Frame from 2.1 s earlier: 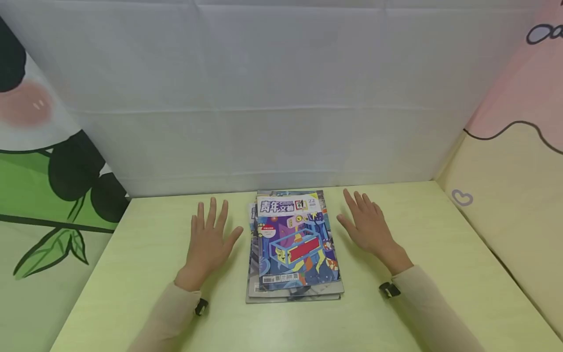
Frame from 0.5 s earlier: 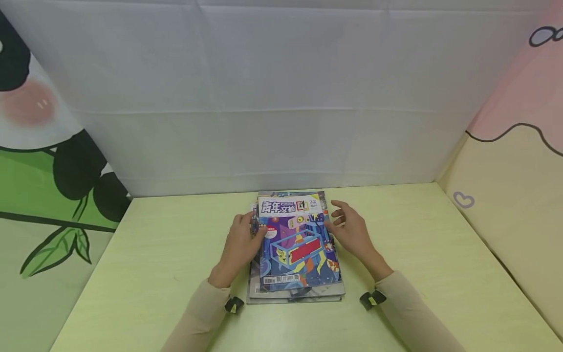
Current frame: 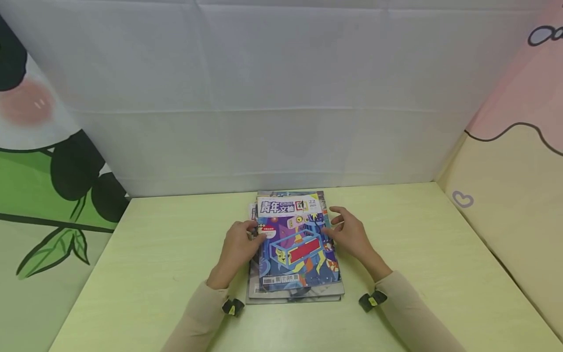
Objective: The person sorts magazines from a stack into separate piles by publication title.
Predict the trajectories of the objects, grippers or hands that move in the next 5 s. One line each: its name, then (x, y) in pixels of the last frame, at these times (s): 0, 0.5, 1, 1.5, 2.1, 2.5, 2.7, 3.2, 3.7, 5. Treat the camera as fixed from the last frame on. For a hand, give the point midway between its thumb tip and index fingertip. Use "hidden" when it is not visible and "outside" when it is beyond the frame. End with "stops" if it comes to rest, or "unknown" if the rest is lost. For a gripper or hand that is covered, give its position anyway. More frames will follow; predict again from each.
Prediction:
purple illustrated magazine: (296, 241) (295, 240) (298, 238) (302, 239) (310, 237) (323, 233) (331, 231) (351, 225) (372, 223) (377, 230)
left hand: (253, 230) (254, 229) (261, 229) (260, 229) (266, 230) (280, 224) (288, 222) (310, 218) (332, 221) (343, 227)
right hand: (319, 219) (316, 223) (317, 228) (319, 226) (325, 222) (338, 217) (346, 214) (364, 207) (385, 206) (393, 219)

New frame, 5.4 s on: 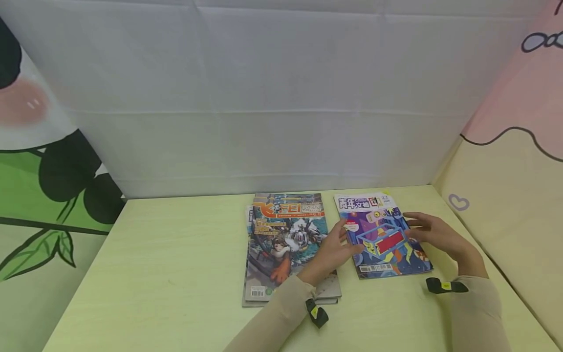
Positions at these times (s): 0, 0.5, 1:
left hand: (345, 230) (336, 226) (303, 214)
right hand: (395, 223) (386, 217) (367, 211)

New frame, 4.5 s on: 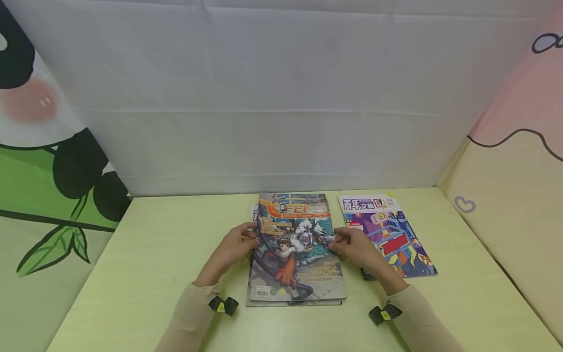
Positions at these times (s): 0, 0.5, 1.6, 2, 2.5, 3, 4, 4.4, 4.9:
gray magazine with orange title: (296, 245) (299, 246) (297, 244) (288, 237) (263, 232) (234, 231) (189, 250) (184, 255) (189, 255)
left hand: (251, 233) (254, 235) (252, 235) (242, 228) (217, 224) (189, 222) (145, 243) stops
right hand: (323, 238) (325, 237) (323, 230) (315, 223) (291, 218) (263, 216) (220, 235) (217, 239) (221, 241)

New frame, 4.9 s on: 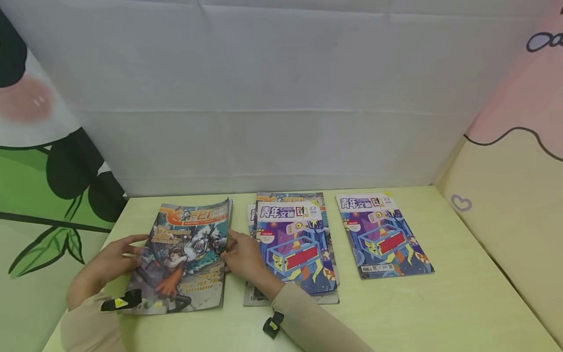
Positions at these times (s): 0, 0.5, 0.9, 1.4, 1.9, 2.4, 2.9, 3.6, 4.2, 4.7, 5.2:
left hand: (137, 248) (142, 245) (138, 243) (157, 224) (191, 208) (215, 210) (235, 217) (246, 225) (250, 232) (256, 235) (259, 235)
right hand: (217, 241) (218, 246) (219, 245) (230, 230) (266, 214) (302, 211) (314, 215) (318, 220) (318, 226) (320, 228) (321, 233)

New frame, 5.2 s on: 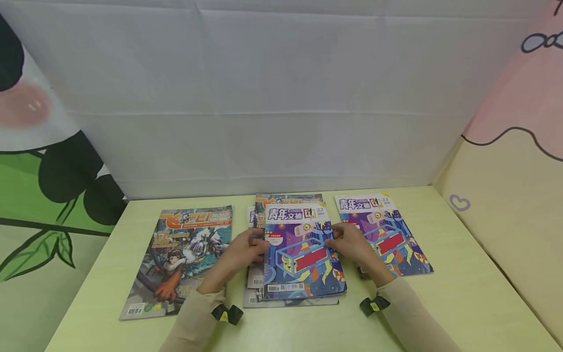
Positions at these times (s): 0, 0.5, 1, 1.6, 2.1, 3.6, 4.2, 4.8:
purple illustrated magazine: (302, 246) (305, 247) (305, 247) (306, 246) (313, 244) (373, 225) (391, 222) (385, 231)
left hand: (258, 237) (262, 239) (262, 245) (265, 244) (269, 241) (329, 229) (344, 233) (346, 236)
right hand: (321, 234) (322, 232) (323, 231) (324, 228) (329, 223) (389, 207) (406, 206) (399, 211)

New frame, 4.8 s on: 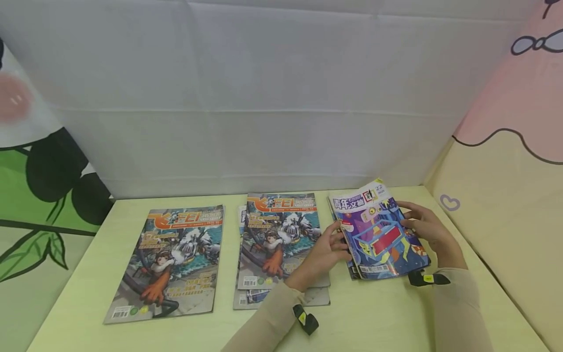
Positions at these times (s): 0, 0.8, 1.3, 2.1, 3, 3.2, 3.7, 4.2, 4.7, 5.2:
left hand: (337, 236) (341, 240) (342, 241) (337, 239) (279, 228) (266, 223) (245, 210) (238, 214) (237, 222) (238, 225)
right hand: (390, 211) (391, 217) (391, 218) (389, 209) (360, 201) (354, 201) (340, 202) (327, 207) (316, 215) (312, 223)

